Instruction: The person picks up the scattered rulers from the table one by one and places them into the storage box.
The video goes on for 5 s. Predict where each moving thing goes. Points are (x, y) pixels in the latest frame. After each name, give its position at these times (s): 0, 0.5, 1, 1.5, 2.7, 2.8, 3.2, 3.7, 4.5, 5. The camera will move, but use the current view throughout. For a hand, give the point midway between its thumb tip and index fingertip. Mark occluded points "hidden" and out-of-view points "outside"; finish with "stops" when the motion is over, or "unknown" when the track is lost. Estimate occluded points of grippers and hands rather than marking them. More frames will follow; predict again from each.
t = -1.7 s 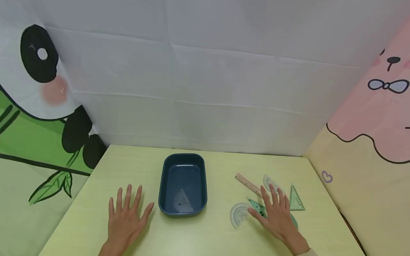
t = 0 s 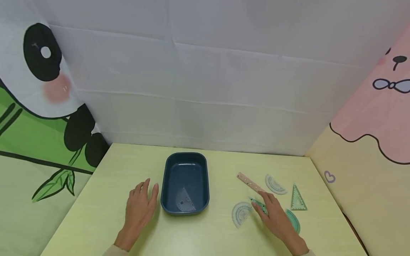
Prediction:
dark blue plastic storage box: (185, 183) (185, 183) (185, 183) (185, 183) (187, 185) (187, 185) (188, 187) (189, 190) (192, 195) (193, 198)
left hand: (148, 182) (151, 179) (156, 176) (159, 176) (160, 179) (161, 179) (162, 181) (164, 184) (165, 188) (166, 190)
right hand: (249, 197) (245, 201) (243, 206) (241, 206) (239, 209) (239, 209) (239, 210) (237, 211) stops

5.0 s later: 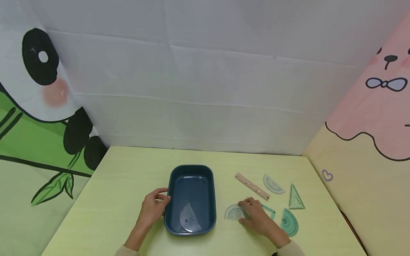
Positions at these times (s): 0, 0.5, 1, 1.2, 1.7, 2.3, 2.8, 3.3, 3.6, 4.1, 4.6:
dark blue plastic storage box: (191, 200) (192, 203) (193, 206) stops
large clear protractor: (236, 213) (237, 212) (238, 212) (239, 213) (240, 215) (240, 211) (237, 205) (232, 198) (226, 195) (218, 196) (209, 198)
left hand: (164, 192) (165, 196) (166, 198) stops
right hand: (232, 212) (234, 212) (236, 210) (236, 209) (239, 210) (239, 205) (238, 199) (232, 193) (227, 192) (218, 192) (210, 195)

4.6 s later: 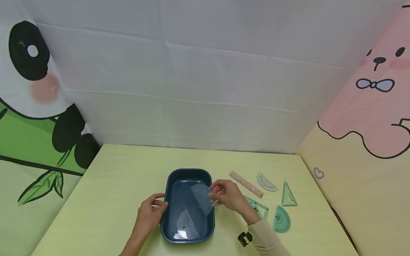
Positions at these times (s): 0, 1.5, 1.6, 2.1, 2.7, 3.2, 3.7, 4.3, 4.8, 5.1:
large clear protractor: (203, 196) (184, 210) (183, 210) stops
right hand: (204, 193) (185, 203) (184, 203) (183, 206) (183, 208) (184, 209) (184, 199) (188, 193) (197, 189) (202, 187)

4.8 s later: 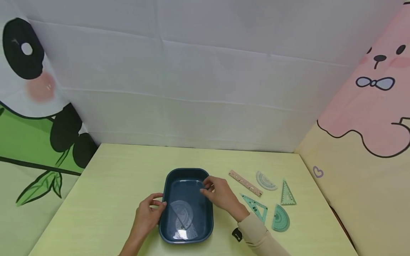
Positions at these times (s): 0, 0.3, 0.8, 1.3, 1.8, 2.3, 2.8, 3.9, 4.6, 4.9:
right hand: (196, 188) (202, 186) (209, 184) (219, 186) (228, 187) (236, 191) (244, 196) (250, 204) stops

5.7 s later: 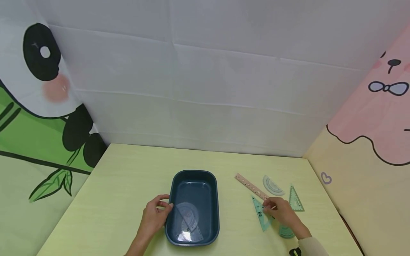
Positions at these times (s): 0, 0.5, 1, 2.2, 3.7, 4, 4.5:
teal triangle ruler with cutout: (263, 214) (261, 211) (257, 205) (251, 201) (224, 199) (216, 199) (210, 200)
right hand: (257, 207) (256, 202) (253, 197) (242, 189) (216, 188) (210, 189) (204, 190)

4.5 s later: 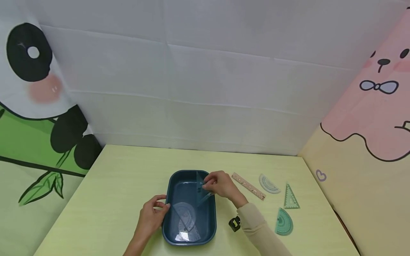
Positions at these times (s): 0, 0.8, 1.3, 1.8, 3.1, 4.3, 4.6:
teal triangle ruler with cutout: (202, 191) (194, 196) (189, 200) (187, 202) (184, 205) stops
right hand: (199, 185) (191, 190) (186, 193) (183, 196) (181, 199) (183, 197) (183, 194)

